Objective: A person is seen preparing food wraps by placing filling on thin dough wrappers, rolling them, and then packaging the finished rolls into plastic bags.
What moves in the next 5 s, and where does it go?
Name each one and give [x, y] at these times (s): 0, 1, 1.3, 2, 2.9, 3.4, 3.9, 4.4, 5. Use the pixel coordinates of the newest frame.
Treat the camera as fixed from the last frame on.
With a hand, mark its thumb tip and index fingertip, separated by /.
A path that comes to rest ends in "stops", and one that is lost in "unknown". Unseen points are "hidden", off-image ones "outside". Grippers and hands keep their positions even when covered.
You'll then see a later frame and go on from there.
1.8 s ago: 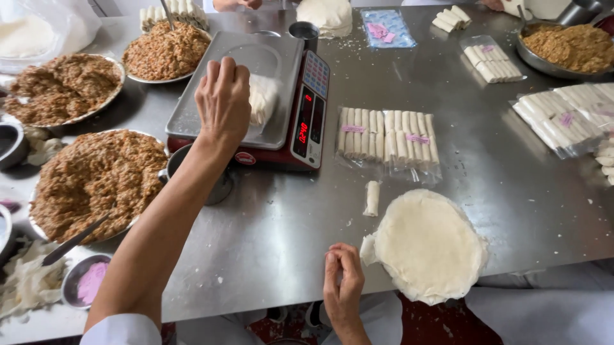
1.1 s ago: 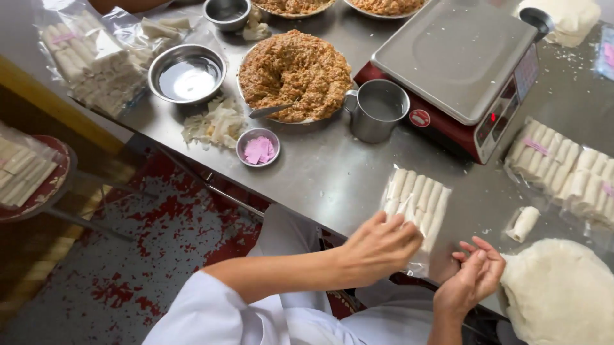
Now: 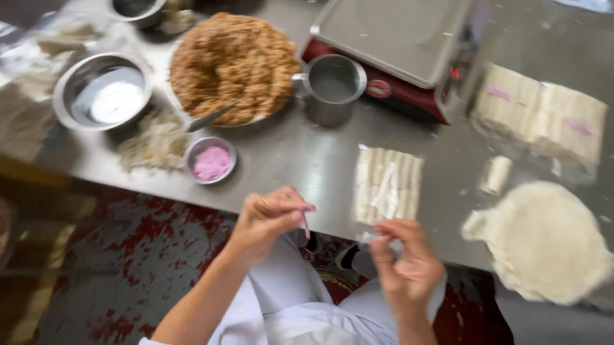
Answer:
small pink paper label: [305, 218] [393, 238] [389, 263] [395, 265] [391, 186] [393, 184] [398, 187] [389, 186] [392, 188]
left hand: [303, 219]/[309, 207] [385, 243]/[385, 243] [380, 250]/[380, 231] [371, 235]/[377, 228] [376, 237]/[387, 233] [389, 240]/[398, 230] [400, 220]/[401, 192] [408, 263]/[404, 234] [394, 243]/[390, 247]
right hand: [375, 239]/[377, 229] [394, 268]/[395, 242] [398, 292]/[395, 267] [397, 298]/[399, 267] [379, 229]/[394, 190] [392, 226]/[399, 188] [397, 244]/[404, 218] [426, 240]/[430, 244] [425, 230]/[419, 220]

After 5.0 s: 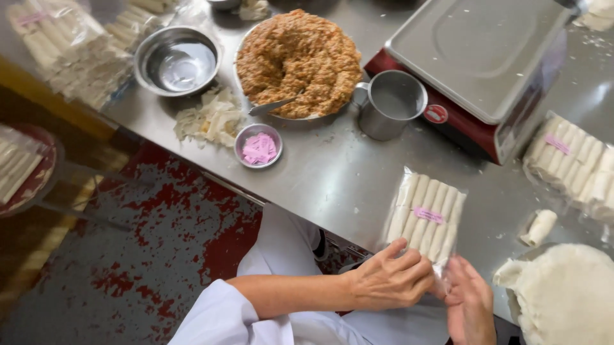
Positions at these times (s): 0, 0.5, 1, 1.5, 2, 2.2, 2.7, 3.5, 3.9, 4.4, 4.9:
clear plastic bag of spring rolls: [425, 219] [423, 217] [435, 242] [583, 146] [562, 147] stops
small pink paper label: [429, 216] [425, 212] [437, 235] [593, 138] [570, 138] stops
single spring roll: [539, 227] [539, 227] [539, 227] [539, 227] [539, 227] [539, 227] [539, 227] [510, 236] [468, 224] [468, 221] [485, 224]
left hand: [427, 272]/[420, 274] [434, 283]/[442, 270] [455, 305]/[455, 299] [416, 315]/[408, 299] [412, 280]/[413, 272] [436, 272]/[443, 279] [517, 231]/[503, 228] [510, 233]/[521, 201] [426, 128]/[402, 118] [478, 258]/[499, 223] [451, 239]/[470, 222]
right hand: [453, 265]/[446, 253] [437, 282]/[437, 281] [452, 260]/[446, 245] [593, 161]/[610, 160] [579, 157]/[600, 149] outside [609, 249]/outside [533, 238]/[521, 220] [490, 223]/[476, 196] [477, 226]/[466, 201] [499, 227]/[497, 204]

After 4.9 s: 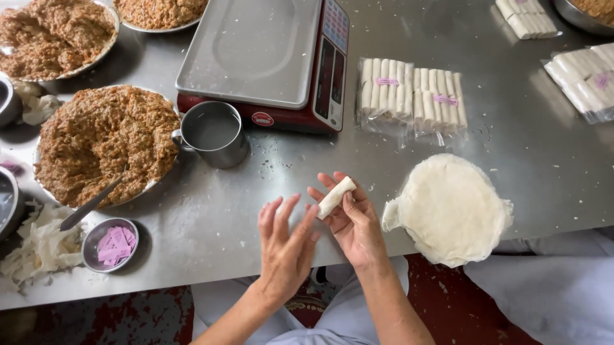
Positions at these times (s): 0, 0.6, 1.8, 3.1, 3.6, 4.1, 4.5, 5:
single spring roll: [336, 197] [342, 196] [337, 178] [389, 160] stops
thin stack of round dough wrappers: hidden hidden hidden [460, 206] [488, 212] [338, 212] [328, 215] [355, 230]
left hand: [312, 230]/[315, 209] [318, 227]/[329, 215] [336, 183]/[324, 184] [466, 250]/[464, 247] [483, 234]/[488, 239] [366, 224]/[369, 223] [356, 236]/[358, 213] [329, 229]/[352, 234]
right hand: [345, 195]/[335, 176] [354, 193]/[347, 177] [428, 218]/[429, 206] [492, 248]/[500, 242] [486, 242]/[488, 227] [377, 231]/[373, 221] [360, 236]/[360, 238] [367, 239]/[383, 194]

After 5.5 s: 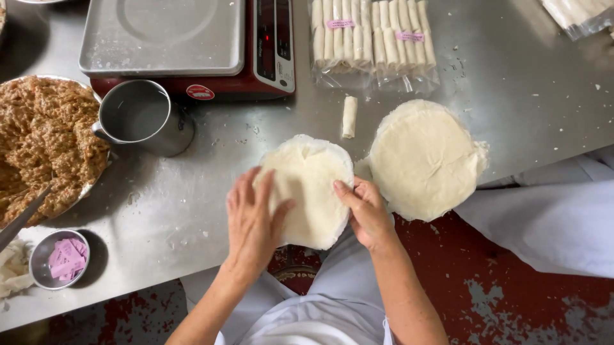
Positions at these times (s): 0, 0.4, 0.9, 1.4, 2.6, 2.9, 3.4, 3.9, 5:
thin stack of round dough wrappers: [302, 192] [303, 186] [299, 181] [278, 197] [267, 208] [276, 212] [276, 220] [283, 229] [280, 242]
left hand: [291, 197]/[275, 172] [271, 191]/[259, 178] [320, 228]/[320, 234] [252, 244]/[262, 236] [288, 186]/[290, 187] [278, 196]/[279, 198] [273, 187]/[273, 190] [283, 193]/[280, 191] [297, 204]/[298, 200]
right hand: [333, 180]/[328, 183] [339, 214]/[333, 207] [337, 216]/[329, 222] [320, 187]/[325, 166] [319, 208]/[311, 188] [318, 184]/[314, 184] [320, 209]/[317, 209] [319, 202]/[313, 199] [311, 211]/[306, 200]

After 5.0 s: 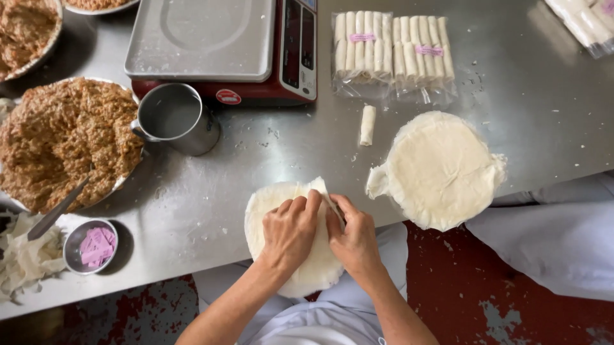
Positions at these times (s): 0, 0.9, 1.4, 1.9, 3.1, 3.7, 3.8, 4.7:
thin stack of round dough wrappers: [296, 240] [300, 243] [307, 233] [321, 229] [403, 186] [448, 168] stops
single translucent dough wrapper: hidden hidden hidden [287, 206] [256, 177] [262, 168] [278, 183] [284, 159]
left hand: [313, 205]/[314, 201] [302, 206]/[299, 204] [295, 195]/[290, 196] [286, 186]/[279, 195] [209, 166]/[210, 174] [220, 180]/[218, 172] [243, 205]/[246, 198] [232, 172]/[238, 177]
right hand: [327, 211]/[322, 200] [329, 214]/[324, 221] [339, 206]/[335, 211] [352, 214]/[355, 224] [455, 189]/[446, 189] [344, 198]/[333, 174] [331, 194]/[329, 176] [319, 166]/[308, 160]

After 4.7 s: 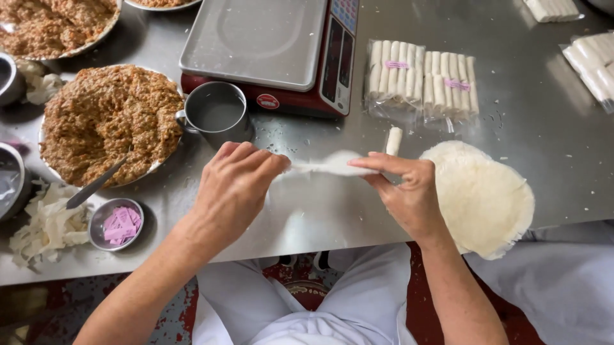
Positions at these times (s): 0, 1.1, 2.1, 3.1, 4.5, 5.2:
single translucent dough wrapper: [326, 166] [304, 202] stops
metal fork: [99, 181] [99, 181] [99, 181] [70, 149] [58, 161] [55, 165]
left hand: [279, 170]/[283, 176] [292, 209]/[294, 170] [150, 185]/[165, 152] [48, 153]/[51, 159] [35, 169]/[28, 165] [38, 173]/[30, 172]
right hand: [356, 177]/[348, 170] [299, 274]/[276, 231] [300, 267]/[290, 217] [320, 225]/[338, 182] [336, 223]/[341, 205] [338, 221]/[343, 201]

